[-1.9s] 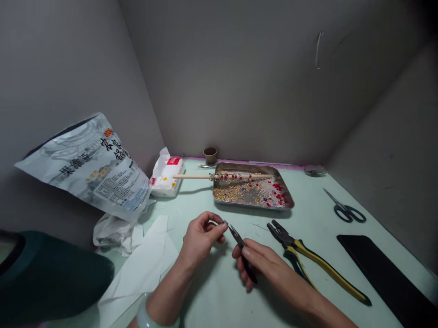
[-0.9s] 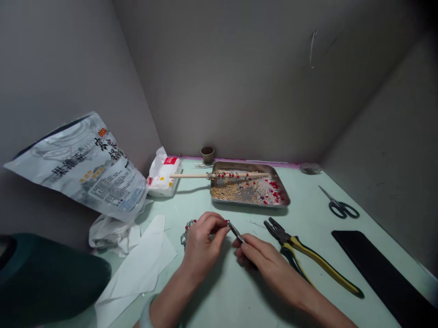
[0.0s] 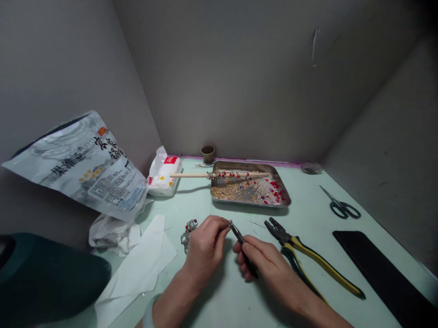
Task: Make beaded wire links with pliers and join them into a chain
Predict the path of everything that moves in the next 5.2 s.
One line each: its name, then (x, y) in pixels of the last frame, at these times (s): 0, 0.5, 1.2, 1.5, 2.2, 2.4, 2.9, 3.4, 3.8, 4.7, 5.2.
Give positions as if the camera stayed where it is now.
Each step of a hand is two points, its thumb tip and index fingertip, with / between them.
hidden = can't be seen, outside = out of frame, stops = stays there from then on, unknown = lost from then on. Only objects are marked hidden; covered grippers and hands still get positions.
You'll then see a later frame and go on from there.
small black-handled needle-nose pliers: (244, 248) (243, 250) (243, 250) (246, 254) (260, 261) (260, 261) (259, 263) (260, 264) (262, 266) (264, 267) (265, 268)
small wire link with red beads: (230, 223) (229, 221) (227, 221) (229, 223) (230, 229) (230, 230) (230, 231) (230, 232) (231, 234) (231, 237) (231, 238)
left hand: (226, 228)/(233, 229) (226, 227)/(233, 229) (228, 221)/(226, 219) (228, 222)/(228, 221) (230, 227)/(232, 226) (230, 229)/(234, 225) (230, 231)/(234, 228) (231, 232)/(234, 229) (230, 232)/(234, 231) (231, 238)/(234, 235) (231, 238)/(233, 236)
right hand: (241, 243)/(236, 258) (239, 242)/(232, 256) (242, 243)/(233, 257) (247, 248)/(236, 261) (254, 248)/(249, 266) (254, 248)/(250, 265) (255, 251)/(249, 271) (256, 254)/(252, 275) (257, 254)/(253, 277) (259, 258)/(257, 282) (259, 259)/(260, 284)

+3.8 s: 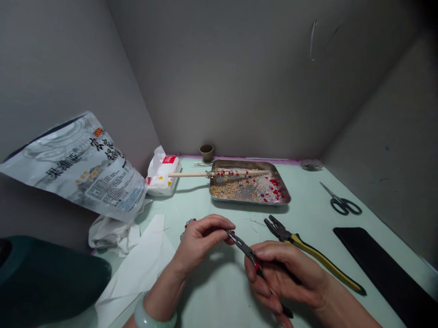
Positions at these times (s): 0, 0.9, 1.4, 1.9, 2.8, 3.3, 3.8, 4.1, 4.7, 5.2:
small black-handled needle-nose pliers: (260, 264) (263, 266) (263, 266) (259, 263) (255, 258) (253, 256) (248, 251) (246, 248) (246, 242) (246, 242)
small wire link with red beads: (229, 233) (229, 236) (229, 237) (229, 235) (229, 233) (229, 231) (229, 226) (227, 222) stops
right hand: (255, 253)/(252, 276) (257, 257)/(255, 281) (258, 258)/(258, 282) (252, 252)/(250, 273) (251, 248)/(246, 266) (250, 246)/(246, 263) (242, 244)/(238, 260) (242, 243)/(237, 259) (244, 245)/(241, 247) (244, 246)/(244, 252)

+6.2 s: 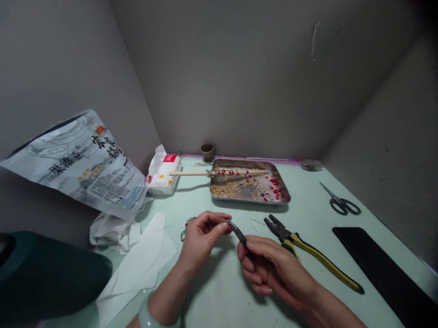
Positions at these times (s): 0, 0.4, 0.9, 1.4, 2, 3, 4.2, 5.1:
small wire link with red beads: (229, 220) (230, 220) (228, 219) (228, 219) (226, 220) (237, 227) (244, 229) (242, 232)
left hand: (229, 223)/(226, 225) (229, 221)/(227, 222) (229, 223)/(228, 223) (227, 223)/(226, 223) (222, 215)/(221, 218) (238, 232)/(234, 221) (248, 245)/(244, 233) (242, 236)/(243, 227)
right hand: (245, 243)/(242, 255) (244, 239)/(245, 254) (245, 243)/(244, 253) (243, 244)/(243, 254) (244, 242)/(237, 256) (243, 240)/(241, 251) (247, 239)/(258, 259) (245, 248)/(251, 262)

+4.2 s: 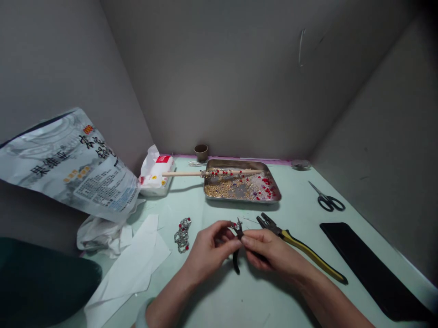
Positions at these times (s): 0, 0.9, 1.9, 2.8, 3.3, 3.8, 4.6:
small black-handled needle-nose pliers: (240, 241) (243, 245) (246, 244) (246, 245) (246, 248) (241, 249) (248, 246)
small wire link with red beads: (237, 228) (235, 231) (233, 229) (244, 225) (244, 229) (235, 233) (219, 222)
left hand: (240, 243)/(237, 231) (235, 235)/(236, 226) (233, 235)/(236, 224) (250, 271)/(245, 260) (250, 281)/(248, 267) (241, 245)/(240, 227) (227, 230)/(225, 214)
right hand: (240, 237)/(250, 257) (238, 246)/(244, 260) (239, 246)/(246, 256) (239, 243)/(241, 257) (243, 252)/(239, 261) (235, 245)/(244, 263) (242, 246)/(253, 258)

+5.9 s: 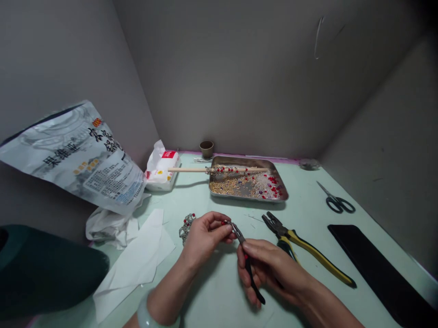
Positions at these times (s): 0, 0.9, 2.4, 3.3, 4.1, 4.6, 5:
right hand: (242, 243)/(241, 263) (247, 244)/(249, 266) (247, 249)/(250, 270) (241, 243)/(239, 264) (239, 243)/(243, 267) (240, 243)/(242, 265) (241, 244)/(243, 269)

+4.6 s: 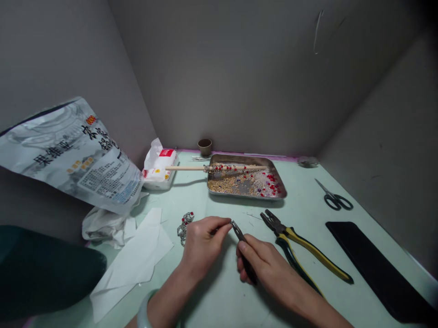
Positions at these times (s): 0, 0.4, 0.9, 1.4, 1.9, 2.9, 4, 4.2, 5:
left hand: (231, 225)/(235, 222) (230, 226)/(236, 222) (229, 228)/(236, 224) (231, 223)/(234, 221) (233, 223)/(231, 223) (233, 225)/(230, 225) (231, 224)/(231, 220) (233, 228)/(237, 227) (244, 237)/(237, 216)
right hand: (238, 241)/(240, 263) (238, 242)/(241, 267) (239, 246)/(241, 266) (236, 242)/(234, 261) (237, 241)/(235, 262) (237, 238)/(237, 260) (235, 238)/(233, 257) (235, 235)/(234, 253) (238, 237)/(237, 258)

